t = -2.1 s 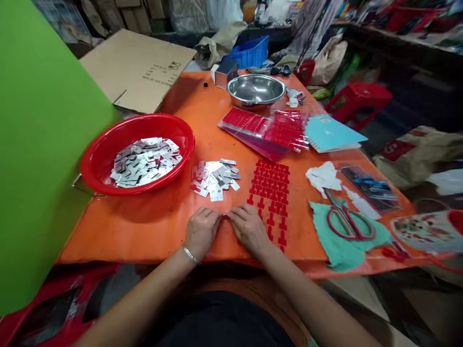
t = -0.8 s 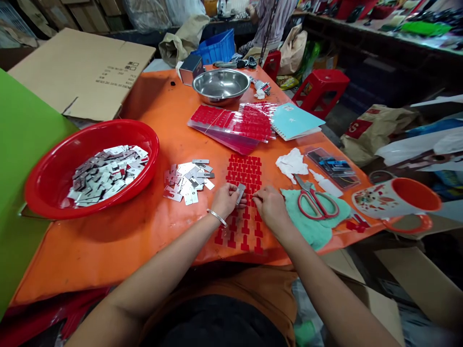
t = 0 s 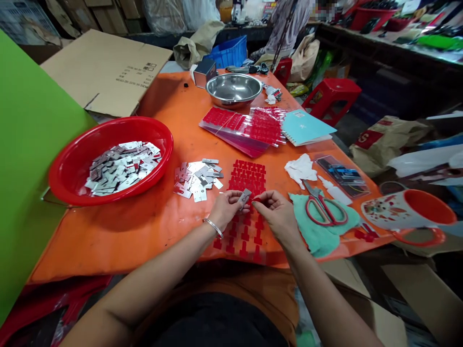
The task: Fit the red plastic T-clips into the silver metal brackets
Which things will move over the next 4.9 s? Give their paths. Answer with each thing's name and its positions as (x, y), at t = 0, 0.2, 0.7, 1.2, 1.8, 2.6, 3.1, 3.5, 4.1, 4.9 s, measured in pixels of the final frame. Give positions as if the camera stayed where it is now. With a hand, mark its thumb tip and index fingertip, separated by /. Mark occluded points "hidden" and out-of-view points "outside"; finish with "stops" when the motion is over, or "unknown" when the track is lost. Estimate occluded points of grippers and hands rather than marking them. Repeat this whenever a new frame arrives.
silver metal bracket: (245, 199) (241, 199) (240, 203) (239, 204) (240, 206) (242, 206) (243, 207) (242, 206) (214, 209) hidden
red plastic T-clip: (252, 200) (246, 202) (242, 204) (241, 207) (242, 207) (244, 202) (245, 203) (243, 202) (214, 206) hidden
left hand: (250, 202)/(245, 196) (245, 204)/(242, 197) (244, 209)/(244, 203) (244, 211)/(244, 204) (244, 210)/(244, 204) (244, 207)/(246, 203) (245, 208)/(247, 204) (244, 205)/(244, 202) (217, 210)/(220, 209) (154, 195)/(160, 197)
right hand: (253, 201)/(259, 200) (248, 200)/(253, 200) (243, 204)/(250, 202) (241, 206)/(248, 205) (243, 207)/(247, 205) (248, 201)/(250, 203) (248, 201)/(250, 202) (246, 199)/(260, 189) (217, 201)/(218, 208) (188, 195)/(188, 193)

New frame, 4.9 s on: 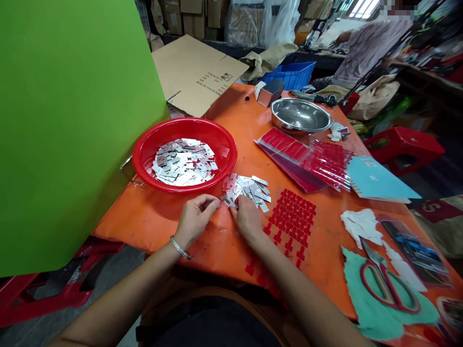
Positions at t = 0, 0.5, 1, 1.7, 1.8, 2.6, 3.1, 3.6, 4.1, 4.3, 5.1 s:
silver metal bracket: (231, 203) (231, 212) (235, 223) (259, 212) (265, 212) (271, 208) (278, 216) (278, 222) (279, 223) (280, 223) (282, 226)
left hand: (220, 201)/(220, 203) (235, 212)/(237, 210) (231, 224)/(230, 227) (257, 215)/(257, 218) (265, 213)/(265, 215) (274, 209)/(273, 209) (283, 225)/(281, 217) (284, 233)/(285, 222) (287, 233)/(286, 223) (286, 227)/(285, 223) (291, 229)/(286, 225)
right hand: (233, 206)/(234, 204) (238, 218)/(236, 216) (242, 233)/(235, 220) (286, 217)/(283, 219) (284, 216)/(281, 219) (288, 219)/(287, 221) (289, 223)/(294, 222) (284, 225)/(288, 225) (284, 226)/(288, 225) (284, 226)/(287, 226) (291, 223)/(290, 224)

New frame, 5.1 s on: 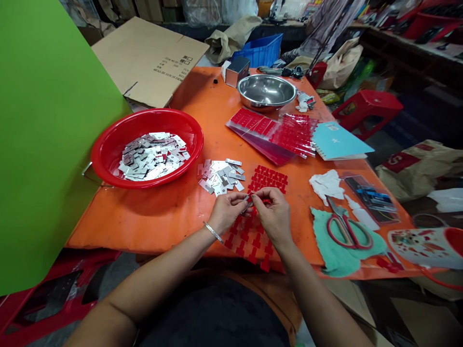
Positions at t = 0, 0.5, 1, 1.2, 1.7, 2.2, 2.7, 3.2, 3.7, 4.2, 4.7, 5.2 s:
silver metal bracket: (250, 200) (245, 200) (169, 156) hidden hidden hidden hidden hidden hidden hidden hidden hidden
red plastic T-clip: (251, 196) (246, 197) (172, 154) hidden hidden hidden hidden hidden hidden hidden hidden hidden
silver metal bracket: hidden hidden hidden (212, 190) (211, 204) (210, 204) (234, 198) (256, 192) (255, 191) (252, 200) (249, 204) (249, 205)
red plastic T-clip: hidden hidden hidden hidden hidden hidden hidden (265, 197) (271, 197) (256, 202) (251, 206) (251, 202)
left hand: (256, 201)/(253, 198) (252, 202)/(252, 198) (163, 161)/(170, 154) (155, 159)/(157, 150) (207, 205)/(209, 206) (207, 205)/(209, 206) (239, 199)/(236, 200) (261, 193)/(257, 191) (258, 194)/(257, 191) (256, 210)/(255, 200) (256, 213)/(256, 203) (256, 208)/(255, 203)
right hand: (257, 195)/(256, 196) (247, 196)/(248, 195) (219, 192)/(217, 191) (210, 191)/(211, 188) (215, 203)/(209, 201) (215, 210)/(206, 202) (269, 196)/(267, 199) (266, 197)/(263, 198) (273, 196)/(273, 199) (255, 202)/(261, 201) (252, 205)/(257, 203) (253, 206)/(257, 203)

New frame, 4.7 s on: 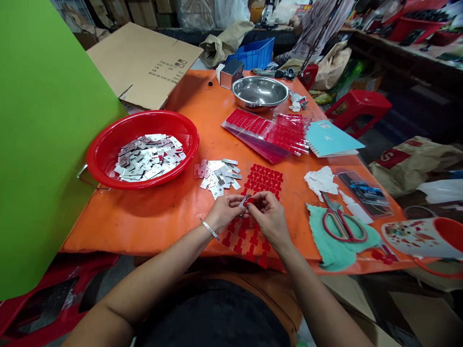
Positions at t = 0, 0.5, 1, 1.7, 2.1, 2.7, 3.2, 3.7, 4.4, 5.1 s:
silver metal bracket: (245, 201) (245, 202) (248, 203) (248, 204) (245, 212) (150, 155) hidden hidden hidden hidden
silver metal bracket: hidden hidden hidden hidden hidden (218, 195) (208, 200) (215, 206) (219, 205) (263, 192)
left hand: (252, 210)/(252, 200) (252, 205)/(251, 200) (254, 204)/(251, 201) (254, 206)/(253, 202) (252, 212)/(251, 208) (148, 158)/(149, 156) (195, 192)/(202, 193) (211, 209)/(214, 206) (215, 207)/(217, 207) (263, 194)/(260, 194)
right hand: (248, 202)/(253, 200) (249, 203)/(253, 200) (254, 198)/(254, 200) (253, 198)/(257, 197) (249, 201)/(248, 205) (215, 199)/(219, 198) (219, 203)/(216, 205) (226, 212)/(218, 201) (251, 202)/(248, 199) (273, 199)/(270, 200)

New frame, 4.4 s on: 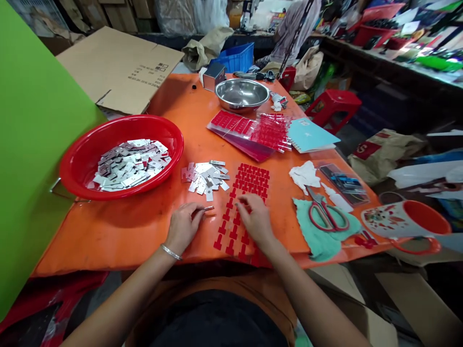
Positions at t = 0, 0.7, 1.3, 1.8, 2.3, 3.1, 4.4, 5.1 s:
silver metal bracket: (208, 208) (251, 191) (249, 192) (236, 208) (233, 209) (233, 211) (231, 216) (131, 166)
red plastic T-clip: hidden (259, 196) (269, 195) (241, 208) (236, 209) (236, 206) (231, 209) (135, 164)
left hand: (204, 210)/(206, 210) (251, 193)/(248, 193) (250, 192)/(247, 191) (242, 215)/(239, 205) (239, 216)/(238, 206) (239, 212)/(236, 207) (239, 214)/(237, 210) (127, 171)/(134, 162)
right hand: (240, 202)/(236, 199) (261, 197)/(258, 198) (271, 195)/(275, 195) (241, 208)/(246, 206) (237, 210)/(241, 207) (237, 210)/(239, 209) (232, 208)/(239, 204) (210, 189)/(210, 189)

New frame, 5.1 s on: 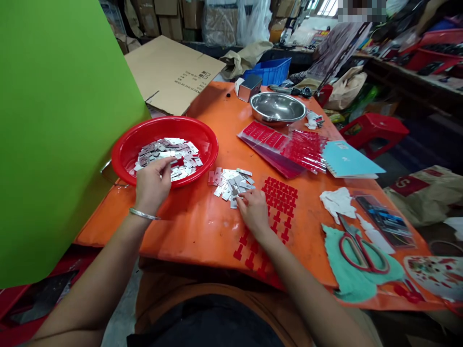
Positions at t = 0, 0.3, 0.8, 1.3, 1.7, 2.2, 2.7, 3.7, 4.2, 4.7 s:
silver metal bracket: hidden (233, 191) (232, 214) (230, 215) (241, 209) (260, 192) (260, 187) (259, 211) stops
red plastic T-clip: hidden hidden hidden hidden hidden (268, 193) (268, 194) (263, 214) (260, 214) (261, 210)
left hand: (171, 165)/(177, 158) (184, 174)/(188, 166) (231, 213)/(234, 213) (229, 215)/(230, 218) (241, 211)/(240, 212) (263, 192)/(262, 192) (262, 189)/(262, 188) (268, 222)/(266, 210) (268, 221)/(266, 211) (268, 216)/(268, 209)
right hand: (238, 196)/(237, 196) (234, 192)/(235, 192) (236, 215)/(232, 212) (237, 221)/(226, 213) (273, 207)/(270, 206) (271, 194)/(269, 196) (272, 195)/(266, 197) (265, 212)/(269, 212) stops

